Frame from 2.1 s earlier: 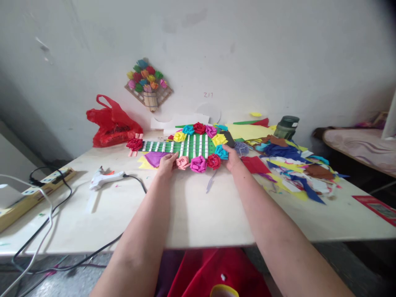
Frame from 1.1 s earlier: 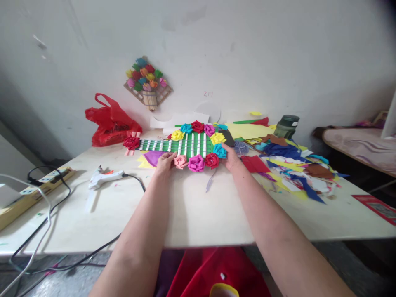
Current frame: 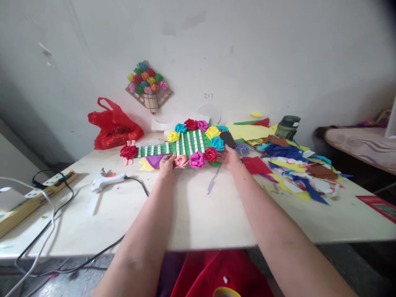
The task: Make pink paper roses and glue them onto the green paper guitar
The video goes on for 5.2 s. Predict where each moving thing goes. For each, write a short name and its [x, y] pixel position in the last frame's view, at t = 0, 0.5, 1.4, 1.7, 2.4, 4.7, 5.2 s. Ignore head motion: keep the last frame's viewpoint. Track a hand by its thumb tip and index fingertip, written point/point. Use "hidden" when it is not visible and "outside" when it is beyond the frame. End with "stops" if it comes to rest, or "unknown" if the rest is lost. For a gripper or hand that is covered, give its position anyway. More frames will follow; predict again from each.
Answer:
green paper guitar with roses: [189, 144] [191, 145] [195, 152] [187, 143] [190, 137] hidden [196, 141]
left hand: [177, 153]/[174, 156] [179, 153]/[175, 157] [179, 158]/[176, 159] [173, 153]/[170, 156] [178, 147]/[175, 148] unknown
right hand: [224, 144]/[221, 146] [226, 142]/[221, 146] [233, 140]/[222, 143] [229, 145]/[225, 146] [206, 165]/[205, 160] [204, 162]/[204, 159] [203, 159]/[204, 161]

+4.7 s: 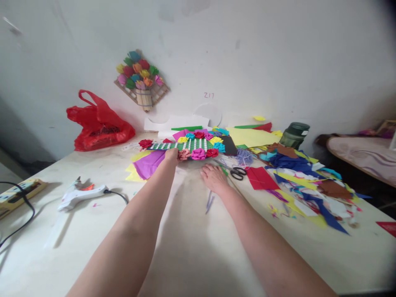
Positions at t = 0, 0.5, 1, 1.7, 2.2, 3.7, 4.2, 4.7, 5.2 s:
right hand: [202, 172]/[202, 168] [202, 169]/[202, 170] [199, 172]/[198, 173] [195, 175]/[196, 175] [195, 175]/[196, 175] [161, 190]/[156, 177] [157, 188]/[153, 178] [160, 187]/[156, 174] [164, 173]/[164, 156]

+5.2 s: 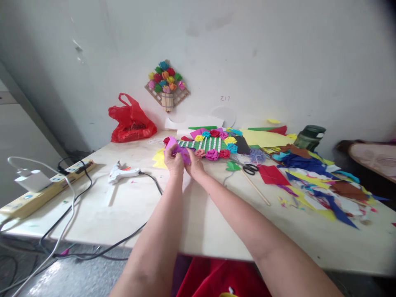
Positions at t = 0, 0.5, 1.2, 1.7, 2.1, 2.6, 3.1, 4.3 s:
pinkish-purple paper sheet: [179, 153] [189, 158] [201, 162] [203, 168] [204, 173] [200, 173] [199, 172] [204, 173]
left hand: [178, 155]/[176, 145] [180, 148]/[187, 150] [197, 159]/[195, 158] [201, 161]/[195, 157] [203, 165]/[195, 169] [188, 157]/[186, 157] [180, 163]/[178, 156] [202, 159]/[198, 161]
right hand: [185, 162]/[185, 149] [202, 162]/[191, 153] [213, 161]/[211, 150] [210, 161]/[209, 158] [209, 164]/[212, 168] [209, 164]/[216, 169] [209, 166]/[210, 168] [210, 163]/[212, 167]

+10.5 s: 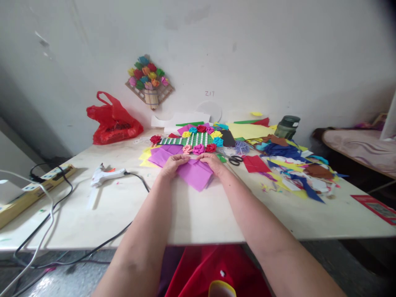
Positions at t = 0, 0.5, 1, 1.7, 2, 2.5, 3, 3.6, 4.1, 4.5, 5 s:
pinkish-purple paper sheet: [196, 173] [195, 174] [195, 172] [197, 175] [197, 178] [197, 177] [199, 175] [197, 178] [193, 165] [194, 170] [194, 170]
left hand: [188, 160]/[188, 158] [189, 159]/[189, 158] [190, 159]/[188, 156] [192, 161]/[193, 158] [194, 163]/[191, 168] [196, 163]/[191, 167] [195, 162]/[184, 167] [197, 164]/[189, 168] [189, 154]/[184, 159] unknown

